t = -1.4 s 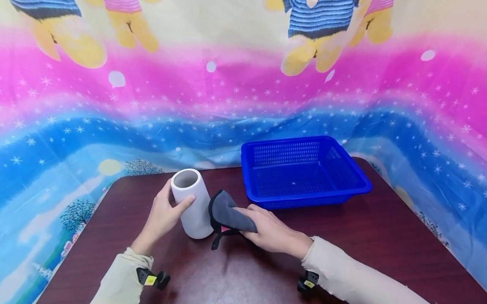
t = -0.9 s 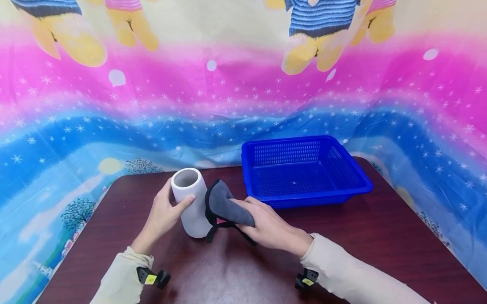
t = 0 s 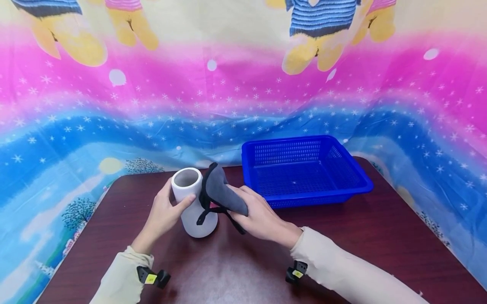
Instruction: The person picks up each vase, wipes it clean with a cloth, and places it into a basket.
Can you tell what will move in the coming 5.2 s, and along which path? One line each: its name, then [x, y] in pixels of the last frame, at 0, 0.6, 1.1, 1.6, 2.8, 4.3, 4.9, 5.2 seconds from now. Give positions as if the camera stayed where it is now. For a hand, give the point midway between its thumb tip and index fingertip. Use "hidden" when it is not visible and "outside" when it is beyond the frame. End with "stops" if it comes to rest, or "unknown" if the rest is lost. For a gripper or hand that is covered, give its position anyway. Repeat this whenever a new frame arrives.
dark gray cloth with black trim: [220, 193] [212, 188] [208, 190] [209, 192] [212, 198] [215, 208] stops
right hand: [228, 199] [219, 194] [215, 196] [215, 199] [216, 205] [220, 216] [222, 220] [222, 220]

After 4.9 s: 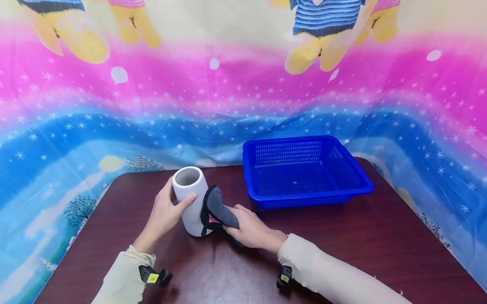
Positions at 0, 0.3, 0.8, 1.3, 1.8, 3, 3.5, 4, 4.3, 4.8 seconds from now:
dark gray cloth with black trim: [218, 210] [218, 210] [220, 216] [222, 223] [224, 225] [232, 227] [234, 221] [234, 215] [232, 212] [230, 201]
right hand: [223, 219] [223, 220] [227, 231] [232, 240] [236, 241] [243, 239] [242, 231] [241, 224] [239, 219] [235, 208]

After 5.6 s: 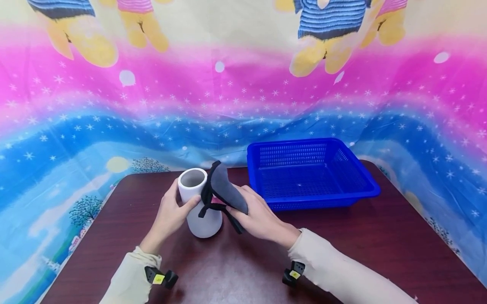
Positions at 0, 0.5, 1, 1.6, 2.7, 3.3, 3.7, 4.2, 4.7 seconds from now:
dark gray cloth with black trim: [224, 189] [214, 186] [214, 187] [215, 191] [218, 198] [220, 202] [221, 206] [223, 209] [224, 213]
right hand: [226, 198] [220, 193] [219, 198] [220, 203] [222, 210] [224, 214] [226, 219] [227, 221] [230, 228]

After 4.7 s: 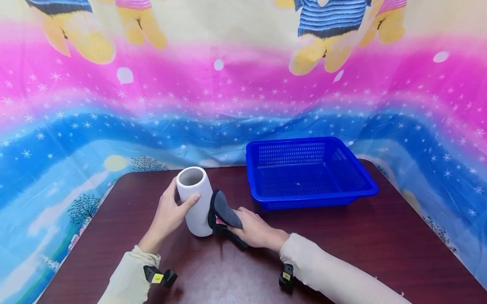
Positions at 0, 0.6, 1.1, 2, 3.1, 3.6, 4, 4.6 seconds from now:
dark gray cloth with black trim: [223, 212] [224, 219] [226, 221] [230, 223] [236, 224] [237, 219] [237, 213] [232, 209]
right hand: [229, 226] [232, 233] [234, 234] [241, 233] [247, 233] [247, 228] [246, 223] [239, 219]

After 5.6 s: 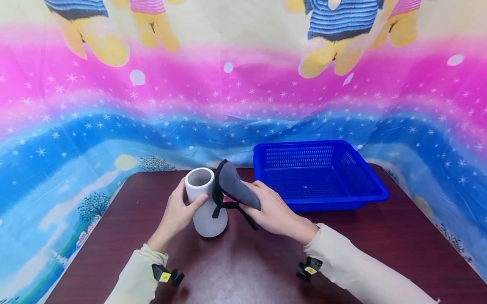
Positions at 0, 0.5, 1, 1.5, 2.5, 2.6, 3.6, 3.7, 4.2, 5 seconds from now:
dark gray cloth with black trim: [234, 187] [226, 183] [219, 183] [219, 184] [222, 190] [223, 190] [225, 196] [225, 196] [227, 201] [230, 211]
right hand: [239, 194] [231, 190] [226, 190] [225, 191] [228, 203] [228, 203] [230, 211] [230, 211] [232, 216] [238, 227]

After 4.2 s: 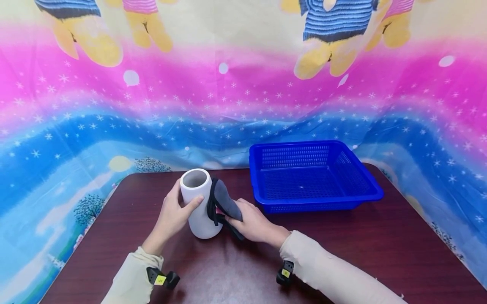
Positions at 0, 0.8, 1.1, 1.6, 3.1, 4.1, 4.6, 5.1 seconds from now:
dark gray cloth with black trim: [223, 203] [227, 213] [227, 215] [228, 220] [235, 225] [238, 222] [237, 215] [235, 204]
right hand: [228, 217] [234, 228] [235, 231] [238, 238] [248, 238] [252, 235] [249, 229] [241, 215]

